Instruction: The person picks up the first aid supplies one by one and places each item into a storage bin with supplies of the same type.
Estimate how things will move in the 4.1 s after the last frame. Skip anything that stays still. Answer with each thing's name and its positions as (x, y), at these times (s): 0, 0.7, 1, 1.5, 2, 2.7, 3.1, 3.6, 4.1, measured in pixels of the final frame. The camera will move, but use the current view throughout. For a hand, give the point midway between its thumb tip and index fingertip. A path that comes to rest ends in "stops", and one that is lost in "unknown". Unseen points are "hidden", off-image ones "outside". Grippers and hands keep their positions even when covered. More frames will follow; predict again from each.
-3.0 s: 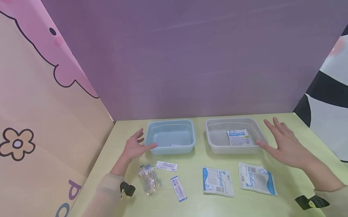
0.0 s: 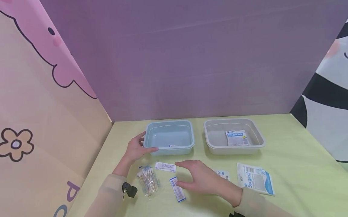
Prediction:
adhesive bandage with blue-edged wrapper: (178, 189) (178, 189) (178, 189) (175, 188) (177, 190) (178, 175) (180, 157) (180, 150) (180, 146)

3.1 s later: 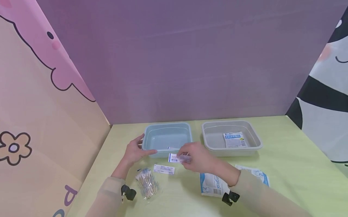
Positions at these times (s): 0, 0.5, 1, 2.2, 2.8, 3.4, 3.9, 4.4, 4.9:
adhesive bandage with blue-edged wrapper: (179, 159) (179, 152) (179, 148) (179, 140) (177, 139) (174, 138) (173, 138) (174, 139) (171, 141)
right hand: (186, 158) (187, 151) (186, 148) (185, 141) (182, 139) (181, 138) (181, 138) (182, 138) (179, 138)

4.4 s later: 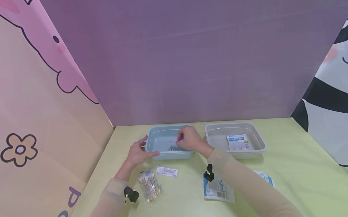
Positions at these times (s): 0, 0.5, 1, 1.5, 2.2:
right hand: (185, 140) (182, 140) (181, 141) (180, 141) (179, 136)

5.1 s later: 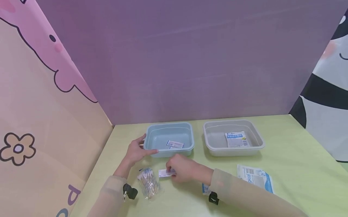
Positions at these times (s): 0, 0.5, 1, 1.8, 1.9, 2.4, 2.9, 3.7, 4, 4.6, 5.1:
adhesive bandage in white wrapper: (167, 172) (169, 168) (170, 165) (171, 160) (171, 158) (173, 143) (172, 137) stops
right hand: (178, 172) (179, 168) (180, 165) (181, 160) (182, 158) (183, 144) (182, 139) (181, 137) stops

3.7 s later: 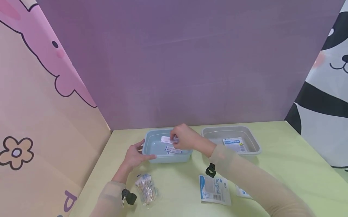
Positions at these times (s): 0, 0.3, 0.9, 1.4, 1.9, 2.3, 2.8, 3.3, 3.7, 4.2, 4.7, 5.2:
adhesive bandage in white wrapper: (170, 140) (170, 139) (169, 140) (170, 139) (170, 139) (171, 139) (170, 140) (170, 142) (170, 142) (169, 145) (170, 146) (173, 148)

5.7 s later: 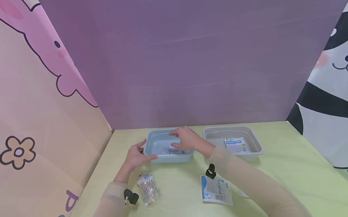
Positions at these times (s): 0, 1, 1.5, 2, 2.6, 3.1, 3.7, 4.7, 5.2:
right hand: (177, 139) (167, 157) (164, 172) (160, 189) (161, 195) (162, 195) (168, 194) (164, 191) (166, 189)

